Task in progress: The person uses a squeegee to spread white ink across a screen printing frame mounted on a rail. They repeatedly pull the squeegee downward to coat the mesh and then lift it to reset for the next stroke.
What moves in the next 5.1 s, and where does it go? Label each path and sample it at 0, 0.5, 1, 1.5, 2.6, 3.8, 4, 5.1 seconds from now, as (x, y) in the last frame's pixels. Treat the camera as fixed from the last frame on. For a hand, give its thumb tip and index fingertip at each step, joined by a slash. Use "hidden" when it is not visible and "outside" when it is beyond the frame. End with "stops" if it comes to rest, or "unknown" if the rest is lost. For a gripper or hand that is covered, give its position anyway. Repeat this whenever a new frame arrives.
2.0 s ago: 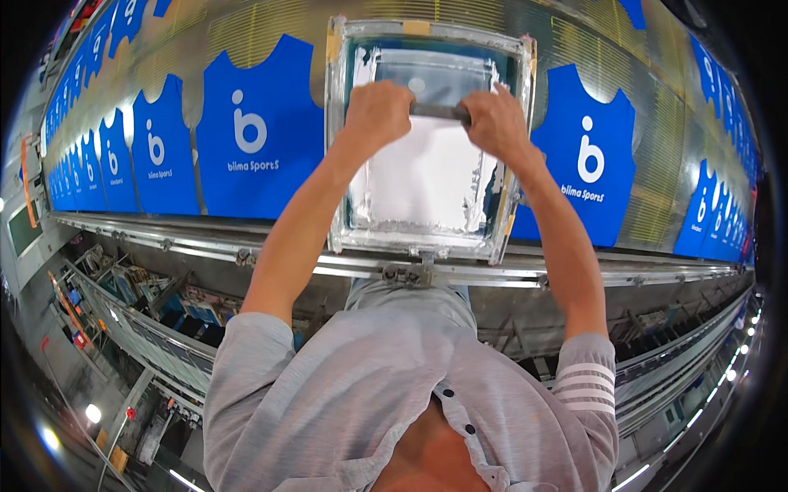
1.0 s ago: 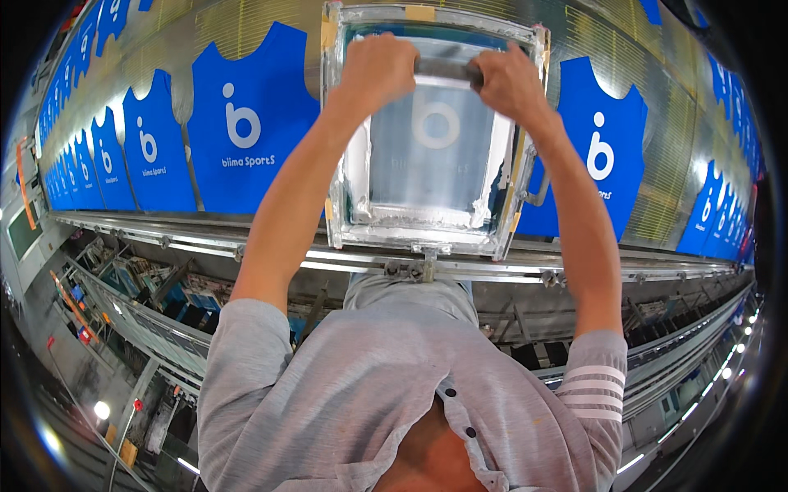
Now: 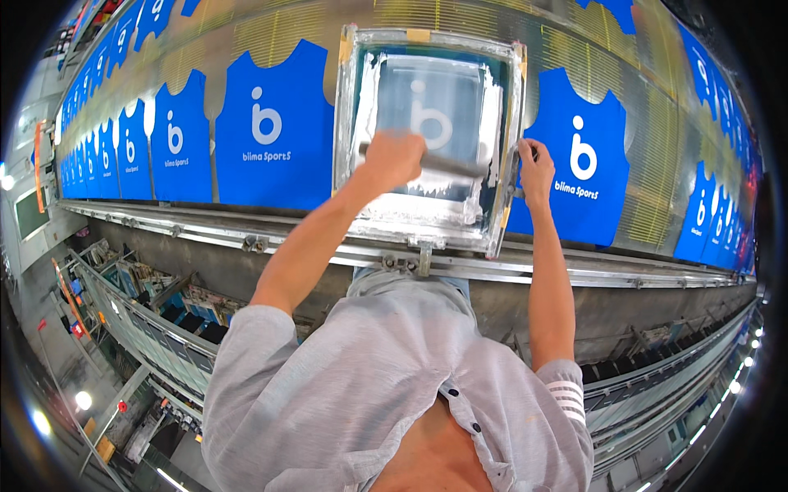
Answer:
squeegee with gray handle: (425, 161) (433, 114) (391, 212) (267, 200) (287, 56) (285, 59) (283, 92) (277, 73)
metal screen printing frame: (427, 138) (435, 139) (403, 132) (272, 131) (271, 132) (271, 132) (271, 132) (292, 134)
left hand: (407, 157)/(418, 152) (417, 119)/(433, 107) (373, 218)/(388, 199) (252, 200)/(264, 190) (255, 67)/(267, 62) (252, 71)/(266, 62) (252, 101)/(267, 91) (260, 82)/(276, 71)
right hand: (522, 141)/(525, 143) (530, 139)/(532, 144) (523, 122)/(522, 121) (366, 118)/(369, 119) (314, 60)/(314, 56) (312, 59)/(310, 56) (307, 87)/(305, 88) (373, 120)/(383, 128)

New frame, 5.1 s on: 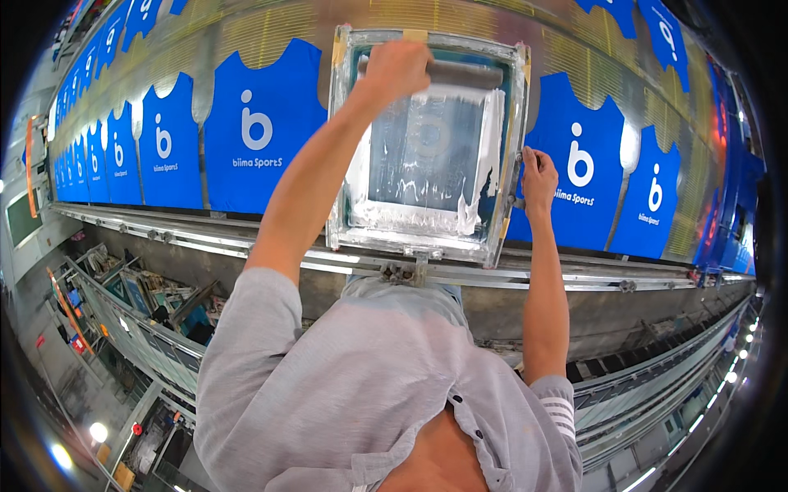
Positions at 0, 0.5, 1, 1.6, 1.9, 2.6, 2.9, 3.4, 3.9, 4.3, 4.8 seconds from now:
squeegee with gray handle: (433, 73) (415, 191) (314, 204) (259, 205) (260, 202) (240, 194) (242, 203) (241, 206) (244, 207) (251, 214) (271, 85)
metal screen printing frame: (427, 145) (427, 140) (326, 130) (264, 133) (272, 134) (270, 127) (262, 131) stops
left hand: (412, 78)/(426, 69) (400, 195)/(416, 182) (303, 218)/(316, 205) (241, 208)/(252, 200) (241, 202)/(253, 195) (218, 197)/(232, 186) (216, 206)/(231, 192) (215, 211)/(232, 194) (220, 211)/(235, 195) (225, 220)/(239, 201) (239, 94)/(252, 86)
right hand: (526, 148)/(524, 154) (535, 138)/(530, 147) (448, 117)/(446, 120) (360, 119)/(363, 124) (363, 117)/(365, 121) (527, 219)/(526, 218) (612, 297)/(613, 296) (614, 314)/(614, 305) (589, 283)/(592, 273) (361, 215)/(355, 204) (298, 84)/(297, 84)

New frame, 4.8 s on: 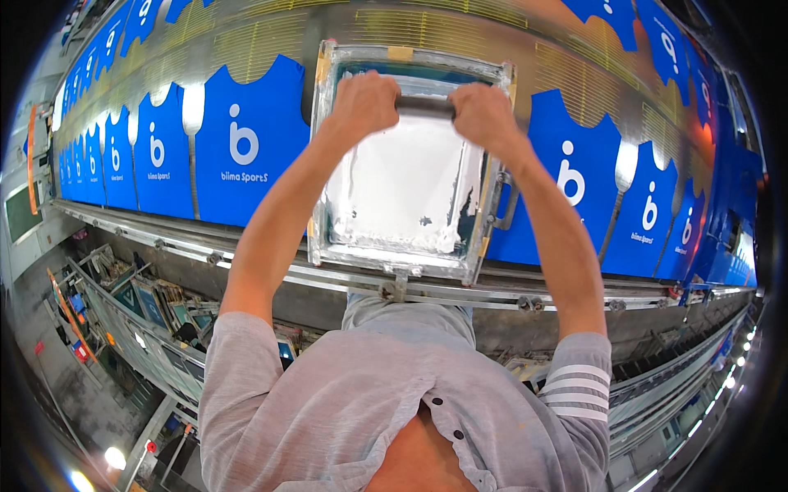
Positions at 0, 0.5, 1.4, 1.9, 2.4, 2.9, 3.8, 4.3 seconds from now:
squeegee with gray handle: (424, 106) (419, 115) (427, 76) (404, 215) (392, 239) (414, 74) (288, 223) (252, 216)
metal screen printing frame: (409, 162) (409, 162) (409, 162) (409, 162) (407, 159) (410, 161) (298, 150) (254, 149)
left hand: (380, 106)/(391, 98) (374, 115)/(389, 109) (379, 77)/(393, 70) (364, 214)/(378, 204) (382, 243)/(389, 236) (396, 81)/(413, 71) (277, 228)/(286, 223) (233, 218)/(248, 208)
right hand: (462, 114)/(456, 113) (461, 123)/(452, 119) (469, 87)/(462, 81) (439, 221)/(434, 215) (509, 163)/(524, 158) (513, 171)/(511, 173) (415, 135)/(415, 135) (347, 137)/(351, 138)

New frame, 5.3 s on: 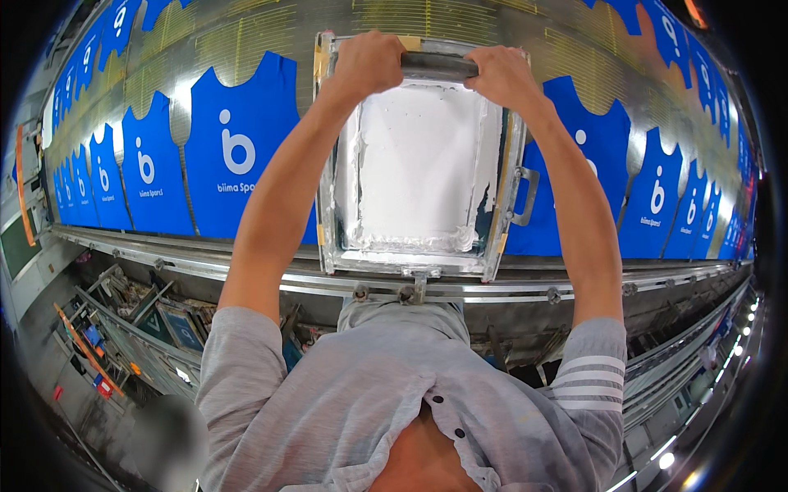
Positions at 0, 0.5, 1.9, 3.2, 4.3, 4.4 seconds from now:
squeegee with gray handle: (435, 66) (415, 236) (413, 234) (379, 242) (249, 226) (251, 218)
metal screen printing frame: (422, 160) (422, 160) (422, 160) (388, 155) (245, 164) (246, 164)
left hand: (384, 68)/(396, 60) (376, 233)/(383, 231) (397, 234)/(410, 219) (362, 246)/(377, 230) (234, 229)/(241, 225) (233, 224)/(240, 220)
right hand: (474, 84)/(469, 68) (446, 241)/(444, 228) (490, 181)/(514, 156) (524, 133)/(522, 131) (294, 158)/(303, 151) (269, 171)/(279, 161)

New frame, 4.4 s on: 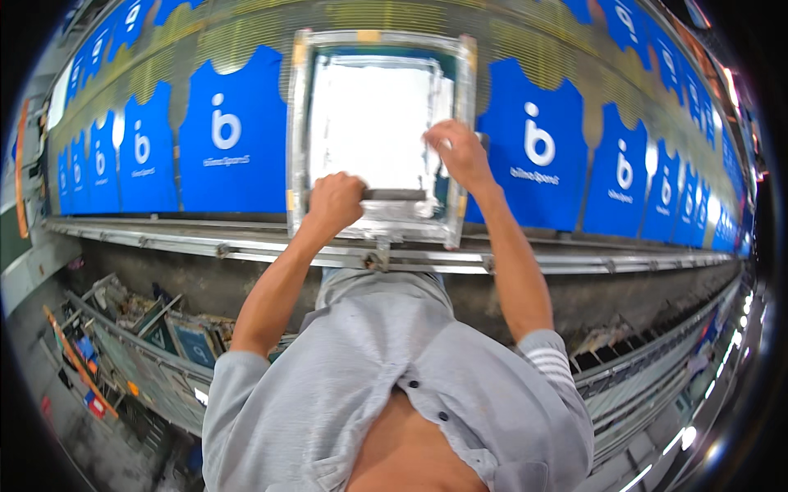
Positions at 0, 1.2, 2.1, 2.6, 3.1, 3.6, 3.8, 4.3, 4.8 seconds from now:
squeegee with gray handle: (371, 194) (377, 186) (378, 195) (374, 207) (379, 53) (366, 215) (337, 204) (235, 200) (232, 208)
metal screen printing frame: (380, 135) (377, 128) (377, 128) (382, 134) (385, 137) (376, 132) (348, 125) (238, 134) (236, 140)
left hand: (348, 200)/(355, 197) (340, 187)/(350, 183) (343, 198)/(356, 189) (359, 208)/(366, 204) (362, 55)/(375, 48) (353, 224)/(366, 206) (324, 210)/(338, 193) (218, 205)/(228, 196) (224, 213)/(232, 204)
right hand: (423, 141)/(425, 135) (407, 193)/(404, 181) (410, 200)/(403, 191) (473, 127)/(486, 125) (481, 131)/(483, 134) (490, 115)/(489, 116) (465, 109)/(466, 108) (323, 115)/(326, 117) (300, 114)/(311, 111)

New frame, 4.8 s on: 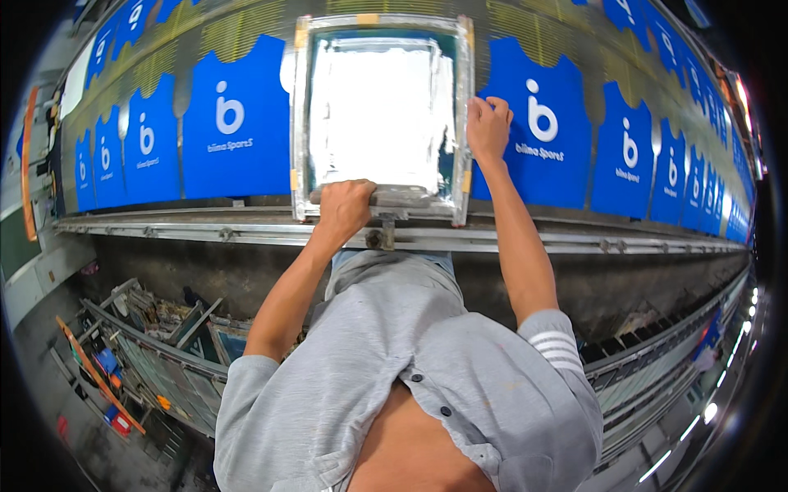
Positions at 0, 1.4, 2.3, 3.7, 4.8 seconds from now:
squeegee with gray handle: (371, 196) (382, 142) (381, 186) (376, 195) (239, 184)
metal screen printing frame: (382, 118) (384, 118) (384, 118) (385, 117) (246, 126)
left hand: (359, 201)/(370, 191) (340, 143)/(349, 142) (346, 187)/(357, 177) (365, 201)/(377, 182) (221, 188)/(232, 179)
right hand: (468, 103)/(472, 102) (419, 143)/(412, 137) (414, 192)/(409, 179) (491, 100)/(491, 105) (325, 97)/(329, 101)

